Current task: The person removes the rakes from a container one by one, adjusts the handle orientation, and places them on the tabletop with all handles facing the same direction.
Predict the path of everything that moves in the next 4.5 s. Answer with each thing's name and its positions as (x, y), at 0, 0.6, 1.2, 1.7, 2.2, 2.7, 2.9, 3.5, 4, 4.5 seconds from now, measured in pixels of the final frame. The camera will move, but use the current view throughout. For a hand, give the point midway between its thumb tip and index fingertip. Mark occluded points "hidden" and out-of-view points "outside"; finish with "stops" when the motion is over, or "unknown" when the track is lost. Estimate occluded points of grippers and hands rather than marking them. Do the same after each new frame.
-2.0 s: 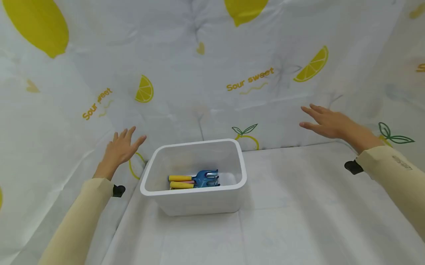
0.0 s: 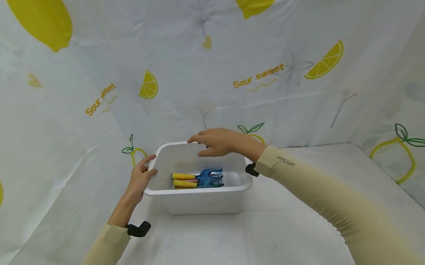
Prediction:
right hand: (198, 151) (196, 155) (191, 163) (190, 168) (191, 172) (192, 179) (192, 180) (194, 182) (191, 182) (189, 174)

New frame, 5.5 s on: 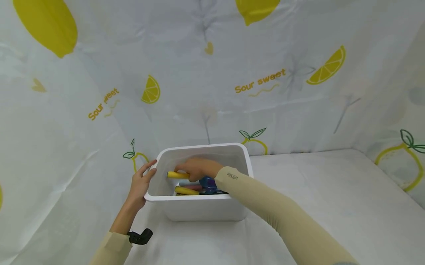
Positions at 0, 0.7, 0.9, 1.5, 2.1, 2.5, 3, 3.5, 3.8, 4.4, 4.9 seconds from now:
blue hand rake with yellow handle: (200, 178) (201, 168) (205, 164) (215, 156) (220, 151) (233, 150) (253, 148) (274, 149) (284, 148) (298, 156) (297, 168)
right hand: (187, 178) (189, 166) (192, 162) (201, 154) (207, 149) (221, 146) (242, 148) (262, 147) (272, 147) (288, 156) (289, 168)

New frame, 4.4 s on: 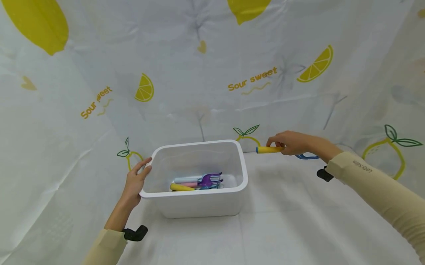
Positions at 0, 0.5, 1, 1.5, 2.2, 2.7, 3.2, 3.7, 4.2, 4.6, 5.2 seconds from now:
blue hand rake with yellow handle: (288, 151) (288, 163) (285, 171) stops
right hand: (280, 152) (281, 163) (278, 170) (276, 173) (275, 173) (274, 166) (266, 145) (234, 138) (202, 146) (191, 154) (186, 171)

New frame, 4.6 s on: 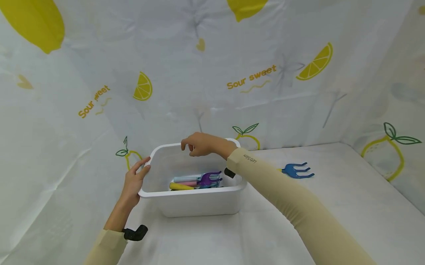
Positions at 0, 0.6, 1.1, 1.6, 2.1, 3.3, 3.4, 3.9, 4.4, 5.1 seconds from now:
teal-blue hand rake with yellow handle: (195, 188) (195, 188) (195, 188) (195, 188) (195, 188) (193, 187) (193, 185) (192, 178) (196, 164) (204, 150)
right hand: (191, 153) (186, 170) (189, 180) (187, 189) (186, 189) (186, 190) (185, 189) (183, 179) (187, 165) (195, 150)

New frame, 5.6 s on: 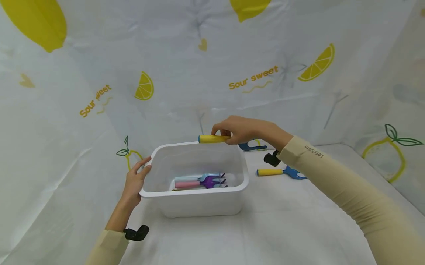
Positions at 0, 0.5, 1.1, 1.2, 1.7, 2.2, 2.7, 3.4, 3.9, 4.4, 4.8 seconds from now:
teal-blue hand rake with yellow handle: (234, 141) (264, 145) (286, 159) (292, 164) (296, 183) (295, 192) stops
right hand: (223, 141) (252, 144) (273, 157) (278, 161) (284, 183) (283, 193) (283, 194) (282, 194) (278, 182) (261, 159) (247, 150)

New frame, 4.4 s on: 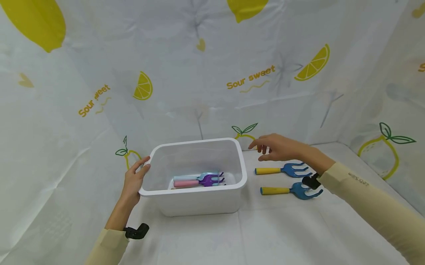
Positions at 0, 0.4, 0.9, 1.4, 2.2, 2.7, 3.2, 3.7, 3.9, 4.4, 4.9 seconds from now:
pale blue hand rake: (199, 177) (199, 177) (199, 177) (199, 177) (199, 177) (199, 177) (199, 177) (199, 177) (199, 177) (205, 179) (208, 180)
right hand: (259, 157) (245, 148) (218, 142) (189, 149) (185, 167) (188, 170) (190, 176) (192, 183) (192, 183) (199, 182) (202, 184)

